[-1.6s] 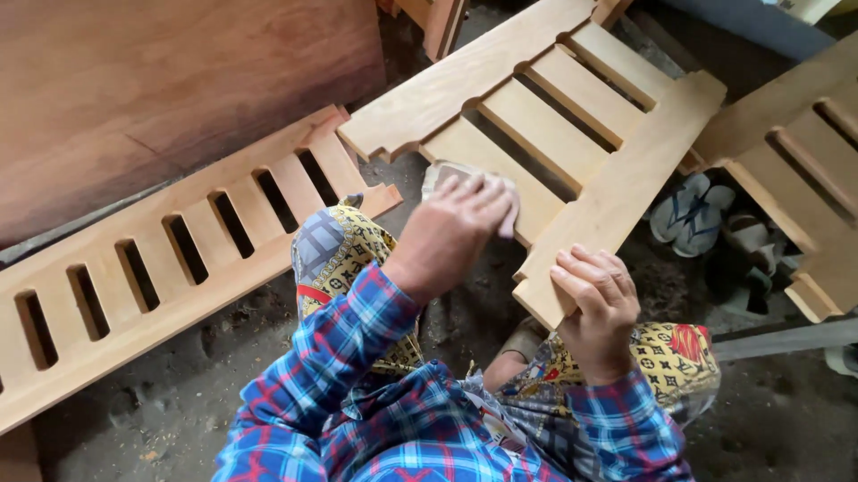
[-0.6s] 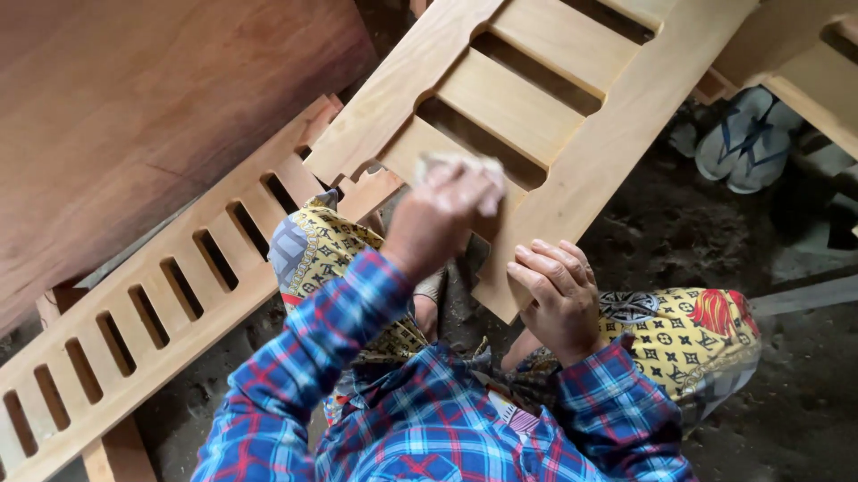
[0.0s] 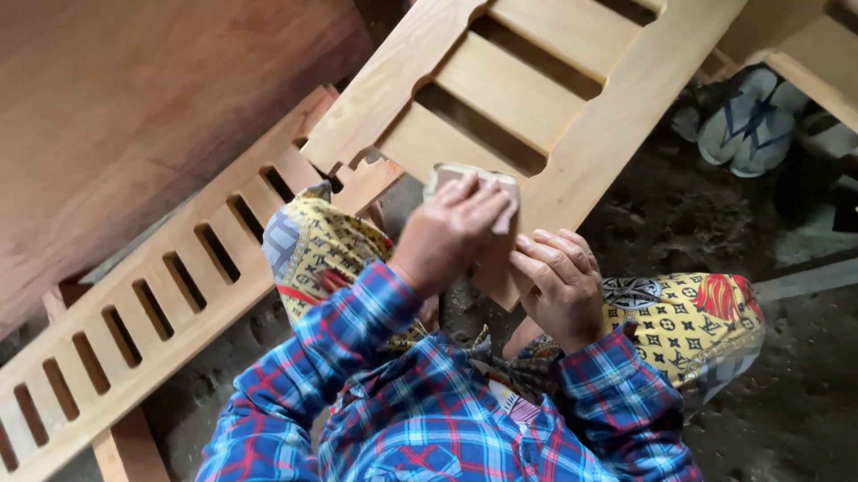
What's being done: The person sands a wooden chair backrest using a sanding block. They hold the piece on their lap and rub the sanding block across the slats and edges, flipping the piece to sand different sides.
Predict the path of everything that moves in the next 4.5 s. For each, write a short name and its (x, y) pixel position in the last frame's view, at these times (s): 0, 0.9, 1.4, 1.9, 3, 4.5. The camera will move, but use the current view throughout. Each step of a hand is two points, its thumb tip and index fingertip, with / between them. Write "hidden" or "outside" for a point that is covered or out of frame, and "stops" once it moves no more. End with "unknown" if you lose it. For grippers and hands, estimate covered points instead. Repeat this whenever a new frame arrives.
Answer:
maroon sandpaper block: (475, 197) (436, 144) (467, 190) (486, 169) (463, 157) (492, 66)
left hand: (481, 212)/(501, 190) (450, 164)/(471, 140) (465, 223)/(502, 213) (511, 213)/(526, 186) (483, 192)/(493, 171) (500, 84)/(514, 82)
right hand: (517, 262)/(508, 257) (518, 261)/(505, 256) (520, 263)/(507, 257) (520, 265)/(510, 259) (519, 263)/(509, 260) (609, 137)/(592, 114)

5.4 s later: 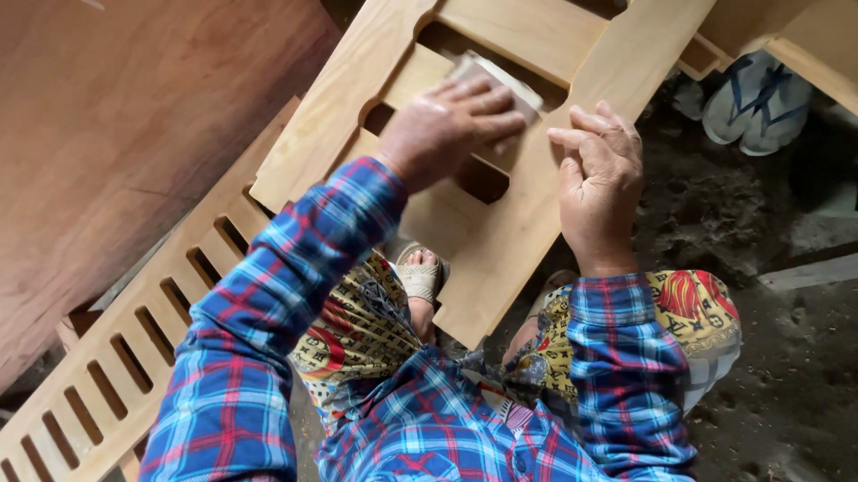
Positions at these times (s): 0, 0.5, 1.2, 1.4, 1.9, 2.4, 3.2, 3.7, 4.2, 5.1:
light wooden backrest with four slats: (489, 70) (499, 71) (495, 72) (501, 66) (503, 65) (496, 74) (455, 114) (435, 124) (476, 109) (433, 108)
maroon sandpaper block: (493, 96) (482, 131) (441, 94) (398, 79) (406, 221) (417, 236) (304, 244) (370, 282) (293, 229) (571, 102)
left hand: (497, 129)/(518, 117) (482, 160)/(507, 145) (440, 111)/(448, 96) (387, 102)/(400, 78) (382, 233)/(397, 211) (390, 248)/(411, 247) (283, 267)/(299, 246) (357, 322)/(366, 287) (286, 254)/(287, 235) (467, 183)/(463, 172)
right hand: (578, 158)/(555, 136) (577, 148)/(557, 137) (579, 146)/(605, 107) (603, 136)/(677, 100) (631, 134)/(655, 134) (552, 223)/(554, 233) (427, 267)/(434, 270) (565, 128)/(570, 122) (562, 153)/(592, 148) (572, 134)/(567, 118)

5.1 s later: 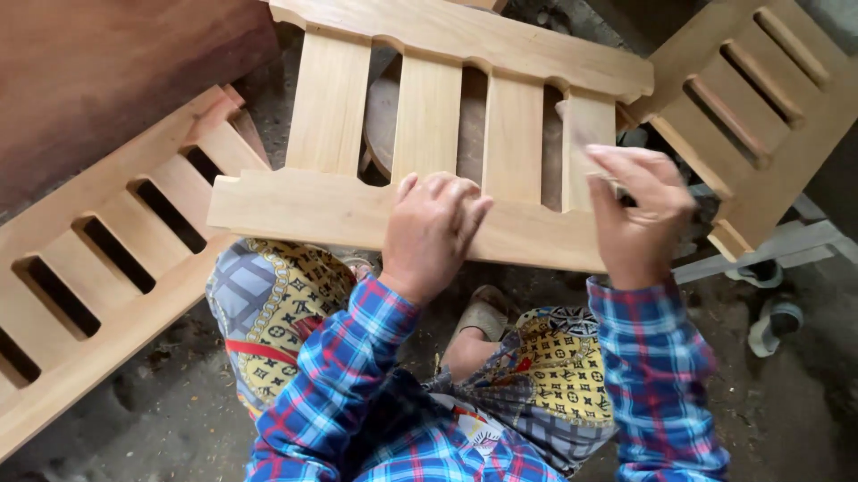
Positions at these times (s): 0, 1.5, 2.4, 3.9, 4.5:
light wooden backrest with four slats: (463, 131) (473, 106) (457, 108) (466, 121) (477, 115)
maroon sandpaper block: (585, 145) (517, 180) (513, 91) (569, 115) (592, 139)
left hand: (491, 204)/(481, 194) (476, 196)/(483, 171) (460, 183)/(463, 169) (466, 198)/(469, 180) (477, 198)/(483, 182)
right hand: (580, 171)/(582, 158) (526, 194)/(505, 174) (514, 119)/(503, 100) (572, 140)/(561, 125) (596, 164)/(589, 147)

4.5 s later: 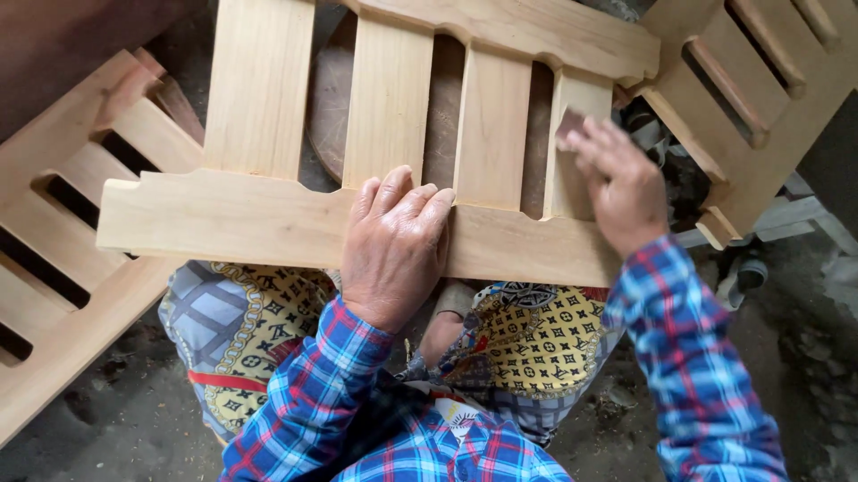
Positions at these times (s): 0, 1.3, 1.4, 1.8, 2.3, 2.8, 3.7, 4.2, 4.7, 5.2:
light wooden backrest with four slats: (436, 120) (442, 172) (444, 170) (440, 171) (454, 175) (464, 195) (441, 145) (452, 143) (449, 143) (456, 142)
maroon sandpaper block: (574, 131) (508, 263) (481, 300) (582, 270) (618, 255) (506, 298) (518, 295) (272, 212) (226, 175) (486, 269)
left hand: (442, 218)/(449, 198) (458, 247)/(456, 179) (456, 244)/(453, 177) (457, 242)/(448, 183) (477, 248)/(454, 182) (492, 287)/(494, 219) (522, 316)/(534, 296) (314, 228)/(322, 193) (263, 195)/(272, 170) (471, 290)/(491, 257)
right hand: (578, 159)/(570, 140) (500, 280)/(493, 255) (477, 318)/(477, 289) (554, 289)/(563, 272) (596, 269)/(606, 253) (529, 287)/(509, 290) (563, 283)/(573, 236) (542, 308)/(565, 253) (545, 308)/(566, 253) (550, 303)/(571, 255)

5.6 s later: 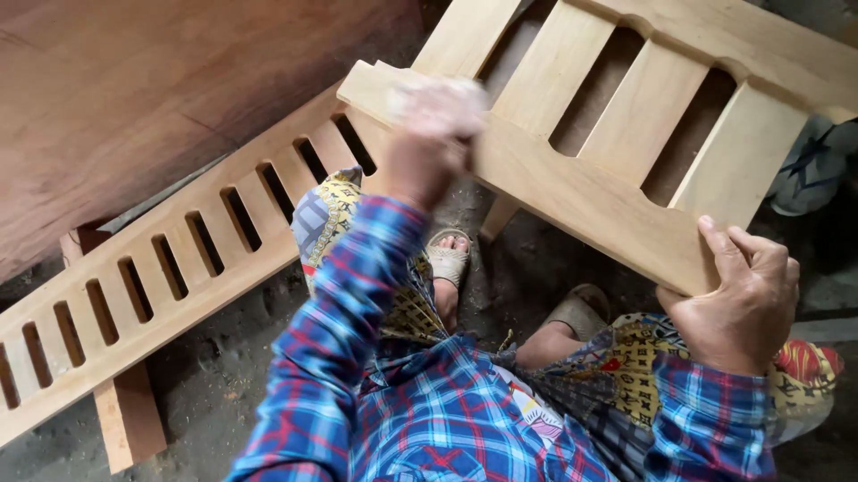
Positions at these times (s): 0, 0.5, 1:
maroon sandpaper block: (440, 107) (450, 101) (668, 256)
left hand: (467, 133)/(482, 111) (467, 139)/(477, 98) (681, 309)/(692, 249)
right hand: (672, 286)/(709, 220) (672, 279)/(707, 219) (695, 254)/(714, 222)

